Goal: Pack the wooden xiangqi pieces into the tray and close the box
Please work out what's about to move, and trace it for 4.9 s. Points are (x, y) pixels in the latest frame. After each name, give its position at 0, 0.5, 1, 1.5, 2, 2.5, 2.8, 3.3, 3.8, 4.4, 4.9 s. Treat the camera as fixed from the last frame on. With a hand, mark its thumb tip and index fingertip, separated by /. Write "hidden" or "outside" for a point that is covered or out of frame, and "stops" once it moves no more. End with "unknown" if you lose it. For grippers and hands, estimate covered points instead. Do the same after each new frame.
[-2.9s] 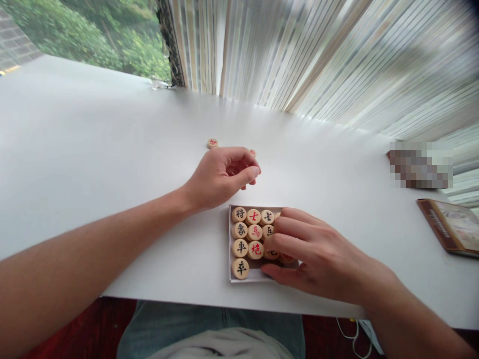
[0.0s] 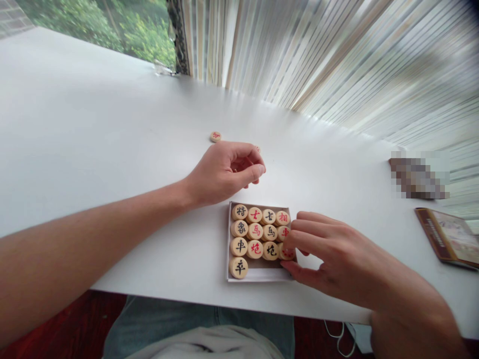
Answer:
round wooden xiangqi piece with red 兵: hidden hidden hidden hidden hidden (216, 162) (216, 162) (217, 159) (232, 156) (275, 183) (287, 184)
left hand: (265, 172)/(262, 177) (265, 173)/(262, 178) (265, 172)/(262, 178) (262, 164)/(260, 172) (258, 151)/(254, 161) (224, 114)/(225, 127) (219, 120)/(219, 127) (219, 168)/(224, 164) (238, 163)/(230, 159) (280, 199)/(270, 184) (293, 208)/(281, 183)
right hand: (288, 251)/(295, 264) (289, 250)/(295, 261) (289, 256)/(298, 263) (298, 217)/(320, 229) (302, 187)/(318, 206) (296, 178)/(302, 194) (288, 169)/(288, 181) (282, 160)/(280, 166) (284, 166)/(281, 169) (282, 185)/(275, 203) (282, 186)/(283, 206)

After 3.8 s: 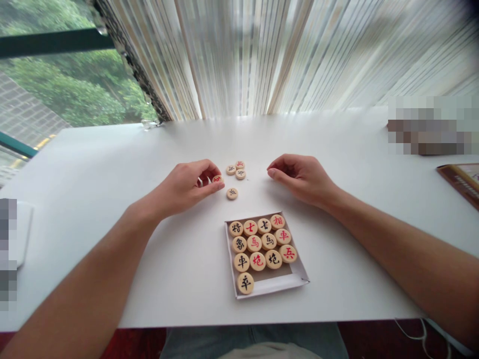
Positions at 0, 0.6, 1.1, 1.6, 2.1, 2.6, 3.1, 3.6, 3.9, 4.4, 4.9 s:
round wooden xiangqi piece with red 兵: (217, 181) (250, 199) (257, 200) (259, 196) (259, 194) (258, 186) (257, 186) (260, 190) (265, 197) stops
left hand: (225, 185)/(218, 182) (263, 210)/(249, 199) (271, 219)/(257, 197) (267, 208)/(261, 196) (264, 203)/(262, 193) (257, 192)/(257, 178) (258, 190)/(259, 176) (267, 209)/(262, 182) (266, 212)/(269, 192) (268, 215)/(265, 192) (269, 216)/(266, 188)
right hand: (268, 173)/(269, 175) (258, 199)/(260, 216) (255, 201)/(266, 217) (253, 204)/(260, 203) (253, 203)/(259, 198) (262, 189)/(259, 188) (258, 197)/(255, 182) (254, 210)/(257, 191) (252, 216)/(261, 199) (258, 196)/(260, 201) (253, 220)/(260, 200)

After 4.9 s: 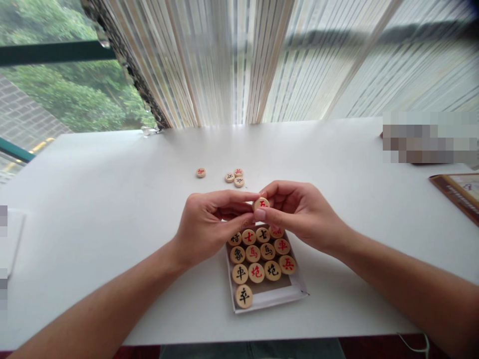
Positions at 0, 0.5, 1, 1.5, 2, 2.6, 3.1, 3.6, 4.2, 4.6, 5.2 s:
left hand: (268, 227)/(264, 198) (263, 225)/(268, 204) (261, 226)/(265, 203) (258, 212)/(259, 196) (262, 212)/(255, 191) (261, 213)/(260, 197) (266, 226)/(267, 203) (267, 228)/(268, 212) (265, 227)/(267, 207) stops
right hand: (251, 232)/(258, 210) (252, 229)/(262, 215) (254, 222)/(258, 215) (258, 208)/(248, 202) (258, 211)/(251, 194) (256, 205)/(255, 213) (251, 219)/(269, 228) (251, 216)/(274, 233) (250, 229)/(271, 230) (252, 226)/(270, 230) (258, 221)/(269, 229)

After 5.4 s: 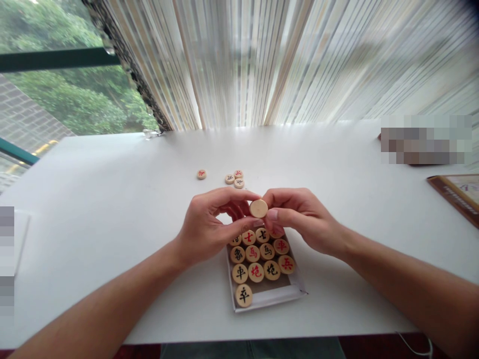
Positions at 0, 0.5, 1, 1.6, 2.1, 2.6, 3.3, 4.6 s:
round wooden xiangqi piece with red 兵: (259, 208) (257, 204) (258, 209) (267, 220) (272, 281) (273, 302) (265, 297) (262, 293)
left hand: (264, 225)/(262, 200) (260, 216)/(257, 202) (252, 213)/(258, 213) (251, 221)/(261, 222) (232, 206)/(252, 203) (233, 206)/(254, 206) (235, 207)/(252, 210) (236, 207)/(253, 212)
right hand: (260, 216)/(262, 222) (261, 210)/(261, 218) (255, 216)/(256, 211) (266, 233)/(266, 228) (271, 293)/(268, 286) (271, 314)/(268, 309) (265, 301)/(271, 319) (260, 298)/(267, 314)

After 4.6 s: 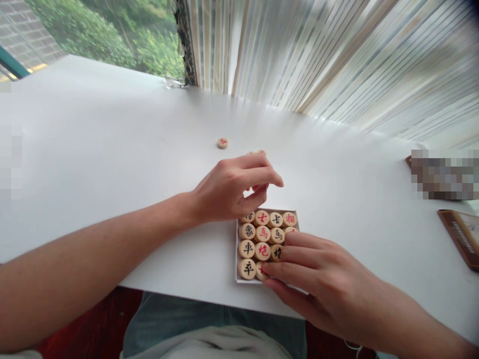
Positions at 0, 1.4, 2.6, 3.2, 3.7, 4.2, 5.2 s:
round wooden xiangqi piece with red 兵: (222, 143) (222, 143) (222, 143) (222, 143) (223, 144) (271, 171) (278, 163)
left hand: (263, 182)/(281, 192) (262, 183)/(281, 193) (238, 134)/(248, 132) (214, 135)/(217, 130) (226, 146)/(224, 143) (290, 177)/(266, 170) (276, 168)/(272, 164)
right hand: (268, 274)/(269, 290) (272, 272)/(267, 278) (295, 199)/(296, 213) (298, 185)/(295, 195) (297, 187)/(294, 196) (288, 178)/(284, 186) (280, 159)/(270, 167)

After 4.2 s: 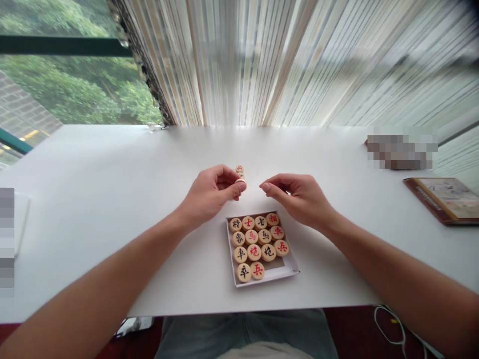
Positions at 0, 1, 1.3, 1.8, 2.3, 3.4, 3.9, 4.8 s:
round wooden xiangqi piece with red 兵: (240, 185) (244, 177) (243, 177) (243, 179) (242, 176) (244, 178) (245, 191) (247, 186)
left hand: (257, 187)/(241, 184) (246, 181)/(244, 178) (247, 179)/(244, 178) (250, 183)/(243, 181) (246, 176)/(244, 173) (252, 193)/(254, 174) (254, 200)/(255, 190) (259, 200)/(253, 184)
right hand: (259, 187)/(261, 193) (245, 175)/(243, 181) (245, 176)/(241, 176) (241, 186)/(243, 180) (245, 178)/(239, 172) (242, 188)/(247, 193) (238, 200)/(257, 211) (238, 203)/(258, 204)

